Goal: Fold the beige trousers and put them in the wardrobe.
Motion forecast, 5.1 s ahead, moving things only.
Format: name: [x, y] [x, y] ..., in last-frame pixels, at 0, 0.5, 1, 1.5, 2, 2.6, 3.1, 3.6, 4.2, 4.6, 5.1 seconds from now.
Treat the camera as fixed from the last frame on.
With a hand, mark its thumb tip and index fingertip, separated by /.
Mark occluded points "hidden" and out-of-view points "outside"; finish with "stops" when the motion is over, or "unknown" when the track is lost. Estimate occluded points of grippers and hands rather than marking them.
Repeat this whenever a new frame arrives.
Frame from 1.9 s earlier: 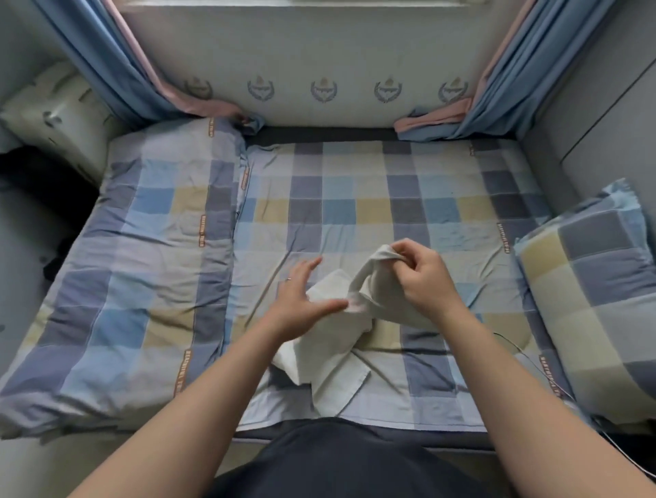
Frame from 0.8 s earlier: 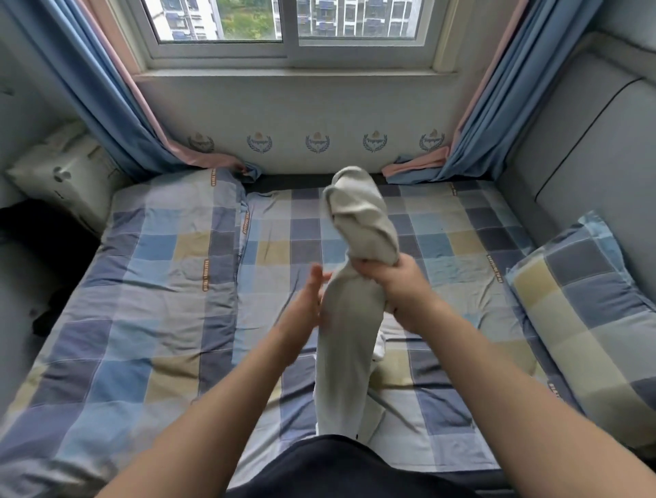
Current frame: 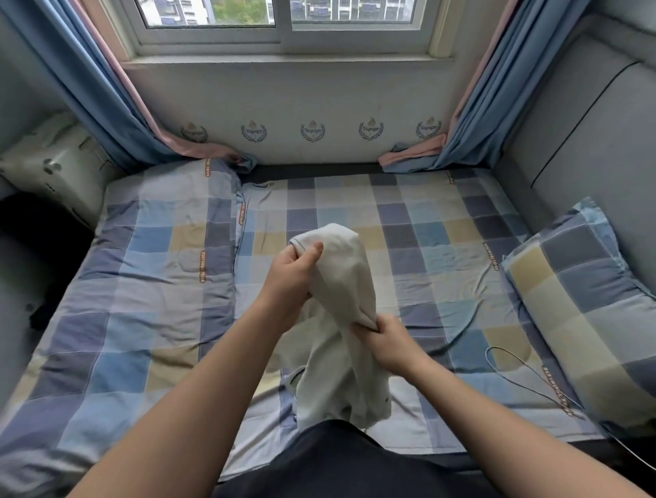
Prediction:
beige trousers: [338, 323] [355, 327] [330, 337] [344, 349] [355, 369] [349, 368] [341, 369] [340, 372] [336, 370] [340, 374] [338, 368]
left hand: [319, 241]/[329, 242] [371, 344]/[356, 309] [303, 292]/[314, 295] [297, 311]/[310, 318] [345, 332]/[317, 278] [282, 330]/[292, 321] [216, 356]/[224, 351] [213, 373]/[215, 361] [198, 373]/[200, 366] [207, 373]/[225, 354] [221, 373]/[222, 352]
right hand: [353, 324]/[351, 332] [356, 253]/[350, 258] [347, 359]/[352, 317] [368, 326]/[365, 312] [367, 325]/[348, 296] [414, 323]/[405, 319] [460, 337]/[450, 333] [454, 350]/[435, 347] [470, 350]/[466, 350] [458, 363]/[446, 353] [451, 362]/[440, 343]

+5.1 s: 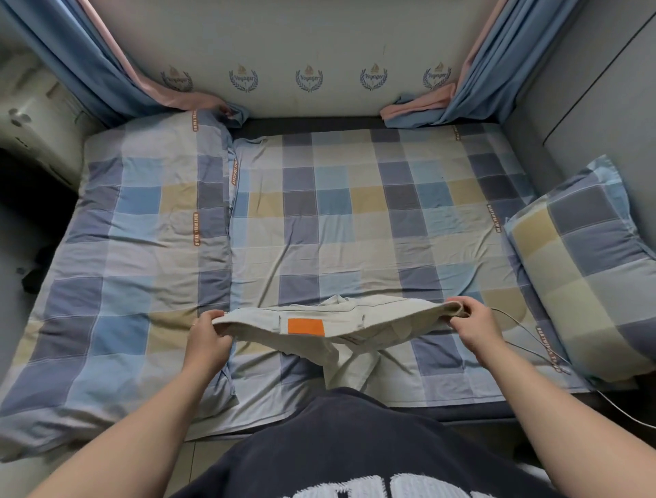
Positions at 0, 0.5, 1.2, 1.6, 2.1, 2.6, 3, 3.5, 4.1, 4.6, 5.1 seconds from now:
beige trousers: [340, 333] [325, 266] outside outside outside outside outside hidden hidden hidden outside
left hand: [222, 338]/[221, 318] [187, 204]/[191, 211] unknown
right hand: [455, 327]/[444, 308] [487, 195]/[483, 204] unknown

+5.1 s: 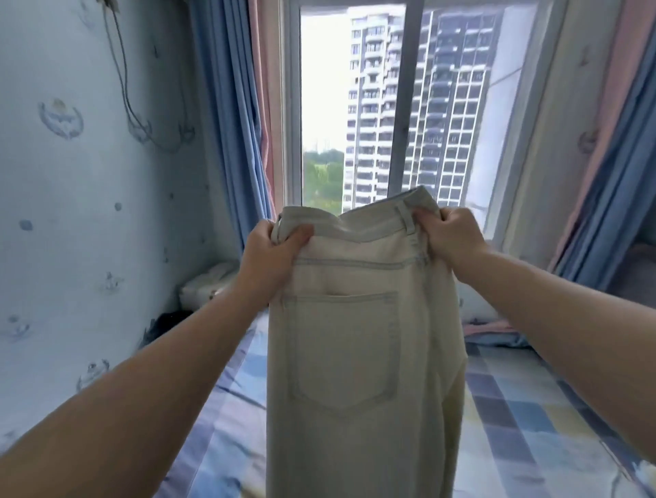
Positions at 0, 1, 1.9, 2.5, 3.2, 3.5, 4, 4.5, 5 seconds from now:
beige trousers: [364, 354] outside outside outside outside outside outside outside outside
left hand: [312, 224]/[289, 237] [293, 419]/[285, 412] outside outside outside outside outside outside outside
right hand: [414, 208]/[423, 229] [324, 419]/[333, 411] outside outside outside outside outside outside outside

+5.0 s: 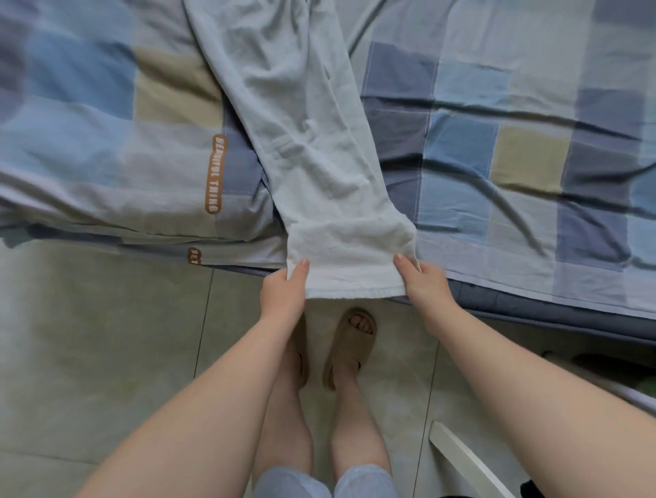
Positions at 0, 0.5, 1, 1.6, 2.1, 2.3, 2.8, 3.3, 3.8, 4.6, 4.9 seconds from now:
beige trousers: [313, 133] hidden hidden hidden hidden hidden hidden hidden hidden outside [165, 44]

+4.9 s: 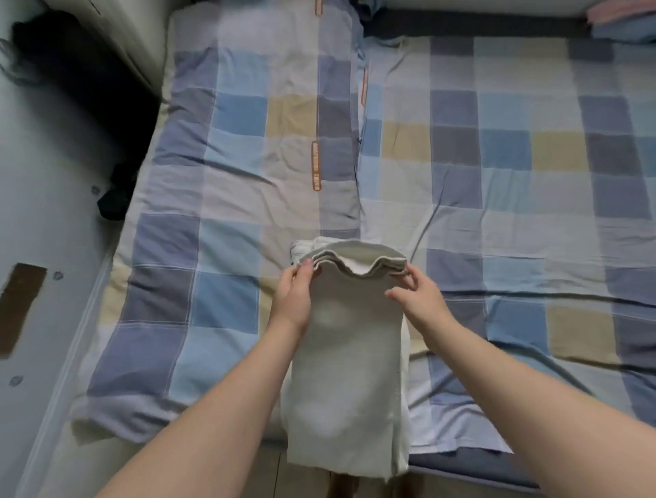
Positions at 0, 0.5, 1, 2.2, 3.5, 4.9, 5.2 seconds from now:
beige trousers: [345, 359] [347, 343] [342, 341] [356, 345] [367, 341] hidden hidden
left hand: [308, 263]/[318, 266] [329, 293]/[304, 261] [324, 386]/[285, 369] [321, 372]/[324, 374] [343, 326]/[333, 329] unknown
right hand: [387, 294]/[389, 264] [375, 292]/[394, 264] [370, 390]/[391, 382] [428, 367]/[423, 368] [390, 318]/[388, 336] unknown

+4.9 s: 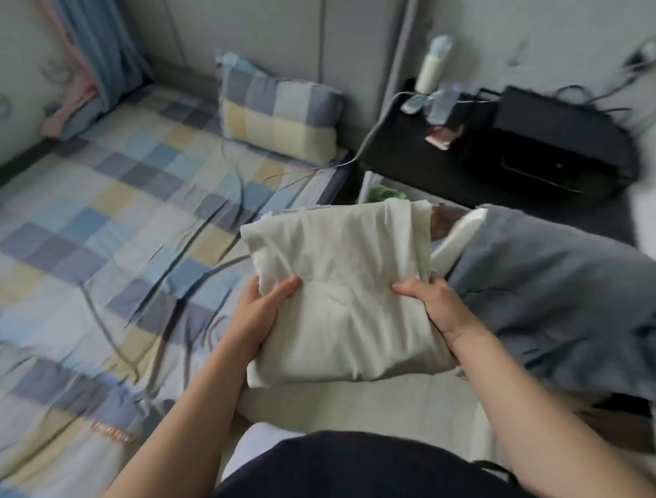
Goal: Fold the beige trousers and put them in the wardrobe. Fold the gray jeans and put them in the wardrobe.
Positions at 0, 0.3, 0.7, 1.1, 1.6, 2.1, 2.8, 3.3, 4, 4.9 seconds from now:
beige trousers: [346, 296] [532, 291] outside outside outside outside outside stops
left hand: [296, 279]/[289, 270] [496, 252]/[475, 237] outside outside outside outside outside outside outside [592, 221]/[516, 220]
right hand: [391, 288]/[385, 275] [630, 313]/[614, 289] outside outside outside outside outside outside outside [651, 261]/[645, 266]

